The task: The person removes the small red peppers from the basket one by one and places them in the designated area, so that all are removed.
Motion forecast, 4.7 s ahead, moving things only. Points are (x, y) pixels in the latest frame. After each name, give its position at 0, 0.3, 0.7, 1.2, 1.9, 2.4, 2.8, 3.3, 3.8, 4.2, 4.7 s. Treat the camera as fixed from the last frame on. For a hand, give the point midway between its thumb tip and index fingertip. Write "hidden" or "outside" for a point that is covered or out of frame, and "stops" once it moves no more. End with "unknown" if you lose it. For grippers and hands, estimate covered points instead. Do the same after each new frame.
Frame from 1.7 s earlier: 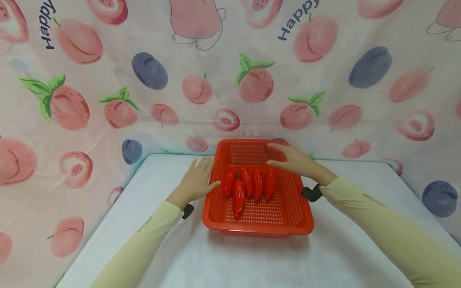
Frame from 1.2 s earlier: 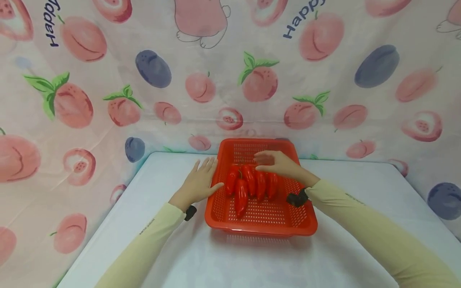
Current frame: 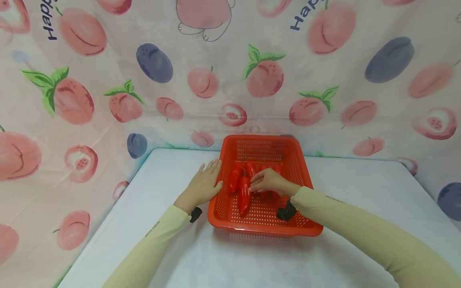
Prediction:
small red pepper: (243, 195) (243, 195) (244, 194) (244, 194) (243, 195) (243, 195) (241, 189) (240, 175) (246, 161) (262, 145) (292, 140)
right hand: (250, 185) (249, 186) (249, 183) (250, 190) (247, 190) (246, 186) (244, 178) (244, 166) (251, 154) (264, 141) (293, 135)

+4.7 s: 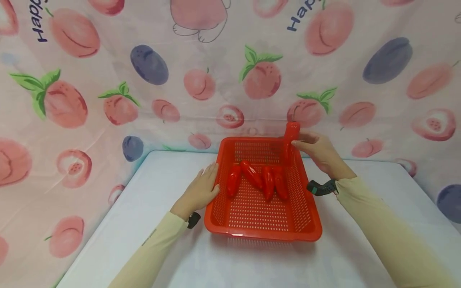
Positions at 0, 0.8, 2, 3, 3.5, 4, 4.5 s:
small red pepper: (290, 142) (331, 159) (322, 182) stops
right hand: (291, 137) (332, 150) (327, 174) (321, 176) (325, 175) (333, 176) (332, 160)

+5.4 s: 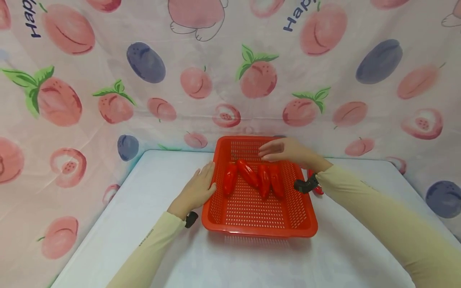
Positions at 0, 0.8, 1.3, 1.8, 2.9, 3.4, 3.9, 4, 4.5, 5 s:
right hand: (262, 156) (235, 161) (234, 164) (236, 170) (235, 178) (233, 176) (232, 173) stops

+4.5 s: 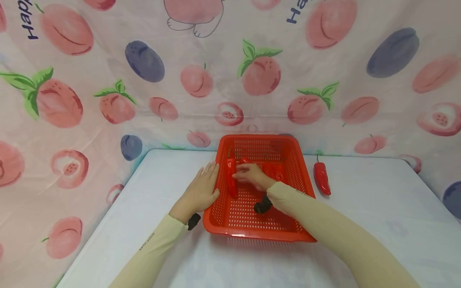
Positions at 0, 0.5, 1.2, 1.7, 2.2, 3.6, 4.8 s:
small red pepper: (231, 178) (231, 177) (234, 163) (245, 147) (260, 134) (330, 160) (336, 177)
right hand: (236, 171) (235, 170) (238, 157) (251, 143) (265, 134) (332, 153) (340, 173)

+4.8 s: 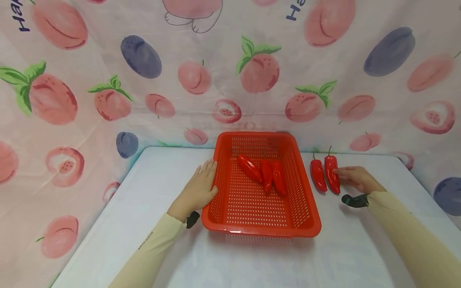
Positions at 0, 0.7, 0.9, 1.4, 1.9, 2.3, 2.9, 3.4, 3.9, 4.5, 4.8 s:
small red pepper: (332, 174) (331, 178) (331, 179) (334, 183) stops
right hand: (336, 170) (336, 171) (335, 172) (337, 172) (340, 173) (343, 172) (345, 172) (345, 159) (320, 150) (285, 150) (275, 154)

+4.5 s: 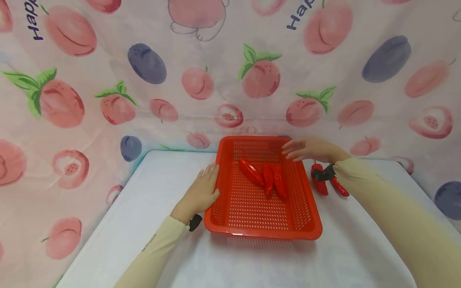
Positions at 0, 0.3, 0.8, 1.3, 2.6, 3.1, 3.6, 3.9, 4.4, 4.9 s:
small red pepper: (280, 182) (280, 182) (280, 182) (280, 182) (274, 184) (273, 180) (273, 186) (272, 189) (270, 187) (266, 188)
small red pepper: (268, 180) (268, 180) (268, 180) (268, 180) (260, 183) (249, 185) stops
right hand: (286, 153) (276, 157) (274, 161) (271, 166) (270, 164) (270, 169) (268, 174) (267, 173) (268, 180) (262, 180)

